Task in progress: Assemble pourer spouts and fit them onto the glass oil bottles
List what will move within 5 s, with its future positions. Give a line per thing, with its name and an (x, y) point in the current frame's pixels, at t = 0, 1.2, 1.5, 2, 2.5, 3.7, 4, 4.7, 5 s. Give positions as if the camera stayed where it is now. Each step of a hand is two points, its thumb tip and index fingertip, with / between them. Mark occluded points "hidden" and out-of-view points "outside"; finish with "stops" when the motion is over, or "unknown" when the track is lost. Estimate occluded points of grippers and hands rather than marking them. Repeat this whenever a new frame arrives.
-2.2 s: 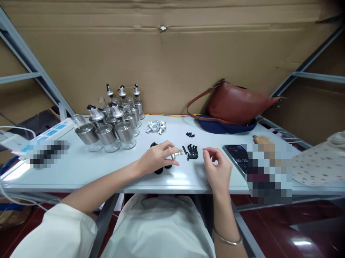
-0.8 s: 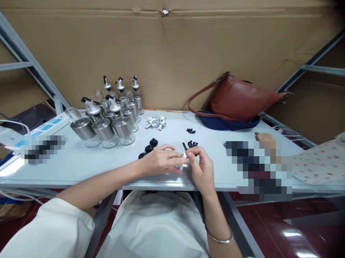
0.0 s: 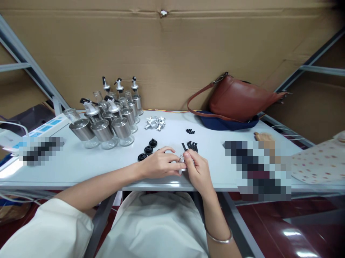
silver pourer spout: (183, 162) (182, 159) (182, 159) (182, 158) (182, 153) (174, 140) stops
small black spout cap: hidden hidden hidden hidden (193, 131) (181, 135) stops
left hand: (181, 173)/(185, 168) (180, 171)/(185, 166) (180, 171)/(185, 164) (182, 170)/(186, 162) (182, 168)/(187, 157) (172, 153)/(178, 146) stops
right hand: (185, 153)/(187, 166) (185, 154)/(191, 169) (186, 154)/(190, 167) (199, 141)/(195, 141) (197, 133)/(194, 130) (183, 133)/(179, 134) (181, 134)/(179, 135) (181, 138)/(179, 135) (181, 139)/(178, 134)

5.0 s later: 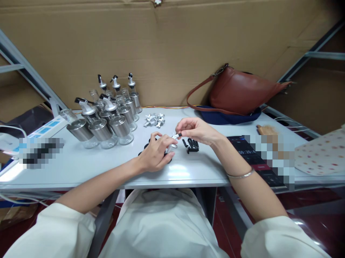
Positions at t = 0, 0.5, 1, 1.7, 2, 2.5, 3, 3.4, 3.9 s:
left hand: (172, 152)/(178, 144) (176, 156)/(182, 147) (177, 156)/(182, 149) (172, 146)/(173, 135) (173, 144)/(171, 137) (171, 145)/(171, 139) (171, 144)/(173, 142) (171, 142)/(171, 137) (172, 146)/(174, 138)
right hand: (180, 135)/(177, 131) (184, 138)/(174, 137) (185, 140)/(176, 138) (181, 132)/(172, 128) (180, 123)/(182, 130) (174, 131)/(176, 137) (174, 130)/(182, 139) stops

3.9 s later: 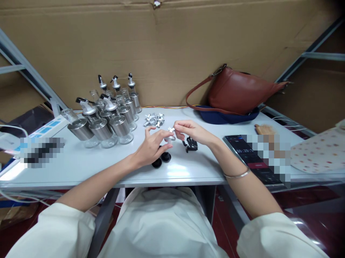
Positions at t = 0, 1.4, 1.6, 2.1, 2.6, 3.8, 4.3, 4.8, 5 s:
silver pourer spout: (170, 134) (174, 134) (171, 132) (171, 130) (184, 116) (177, 119) (173, 125) (171, 128) (171, 129)
black round stopper: hidden hidden hidden hidden (152, 139) (152, 139) (158, 131) (163, 128) (163, 128)
left hand: (171, 144)/(173, 137) (171, 144)/(175, 135) (165, 138)/(171, 129) (165, 133)/(168, 121) (153, 126)/(155, 127) (151, 132)/(150, 135) (153, 127)/(153, 130) (160, 126)/(157, 129) (159, 126)/(157, 129)
right hand: (174, 126)/(180, 136) (174, 124)/(189, 134) (174, 122)/(176, 135) (173, 124)/(176, 131) (186, 107)/(187, 116) (180, 114)/(180, 119) (174, 123)/(177, 125) (172, 132)/(175, 128) (172, 134)/(176, 129)

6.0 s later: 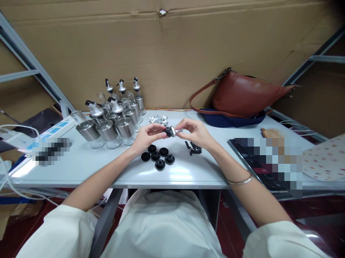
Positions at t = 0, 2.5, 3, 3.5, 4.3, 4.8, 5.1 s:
silver pourer spout: (173, 132) (171, 133) hidden hidden (166, 139) (165, 129) (166, 128)
left hand: (167, 135)/(165, 130) (169, 138)/(170, 130) (170, 138)/(168, 134) (168, 135)/(171, 131) (166, 142)/(164, 136) (165, 139)/(165, 127) (166, 136)/(164, 127)

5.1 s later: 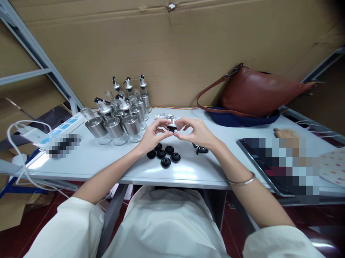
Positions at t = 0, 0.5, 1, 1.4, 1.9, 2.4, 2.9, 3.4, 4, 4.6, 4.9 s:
silver pourer spout: (172, 125) (172, 126) (173, 132) (174, 128) (172, 130) (173, 133) (171, 128) (172, 128) (170, 128) (171, 131) (173, 134)
black round stopper: (172, 129) (172, 129) (173, 128) (173, 130) (172, 133) (173, 129) (175, 129) (177, 128) (175, 129) (176, 131) (178, 135)
left hand: (173, 133)/(171, 125) (174, 134)/(173, 125) (174, 135)/(174, 124) (175, 137)/(174, 126) (175, 141)/(173, 130) (174, 135)/(174, 126) (175, 136)/(172, 123) (170, 128)/(170, 128) (171, 125)/(167, 131) (173, 129)/(167, 132) (172, 132)/(170, 134)
right hand: (175, 134)/(175, 128) (172, 137)/(176, 128) (176, 134)/(175, 127) (178, 136)/(177, 130) (176, 138)/(179, 133) (177, 135)/(177, 129) (173, 132)/(171, 131) (175, 133)/(178, 129) (175, 133)/(176, 132) (173, 133)/(180, 133) (174, 135)/(181, 133)

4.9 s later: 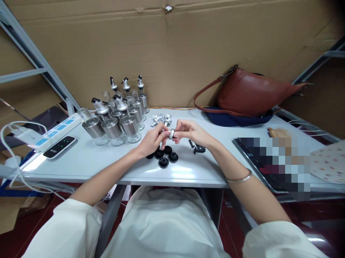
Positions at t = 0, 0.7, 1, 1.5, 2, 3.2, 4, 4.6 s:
silver pourer spout: (170, 134) (169, 128) (170, 125) (175, 124) (179, 127) (178, 127) (172, 122) (175, 122)
black round stopper: (175, 135) (174, 127) (176, 123) (180, 122) (182, 126) (182, 127) (177, 121) (181, 120)
left hand: (169, 132)/(167, 135) (170, 129)/(167, 138) (169, 121)/(168, 132) (174, 120)/(167, 131) (182, 122)/(178, 133) (176, 128)/(172, 133) (173, 113)/(166, 129) (177, 118)/(170, 130)
right hand: (171, 135)/(178, 133) (171, 131)/(170, 127) (174, 126)/(173, 122) (178, 123)/(177, 124) (182, 121)/(188, 129) (175, 119)/(183, 131) (175, 121)/(177, 125) (177, 121)/(177, 124)

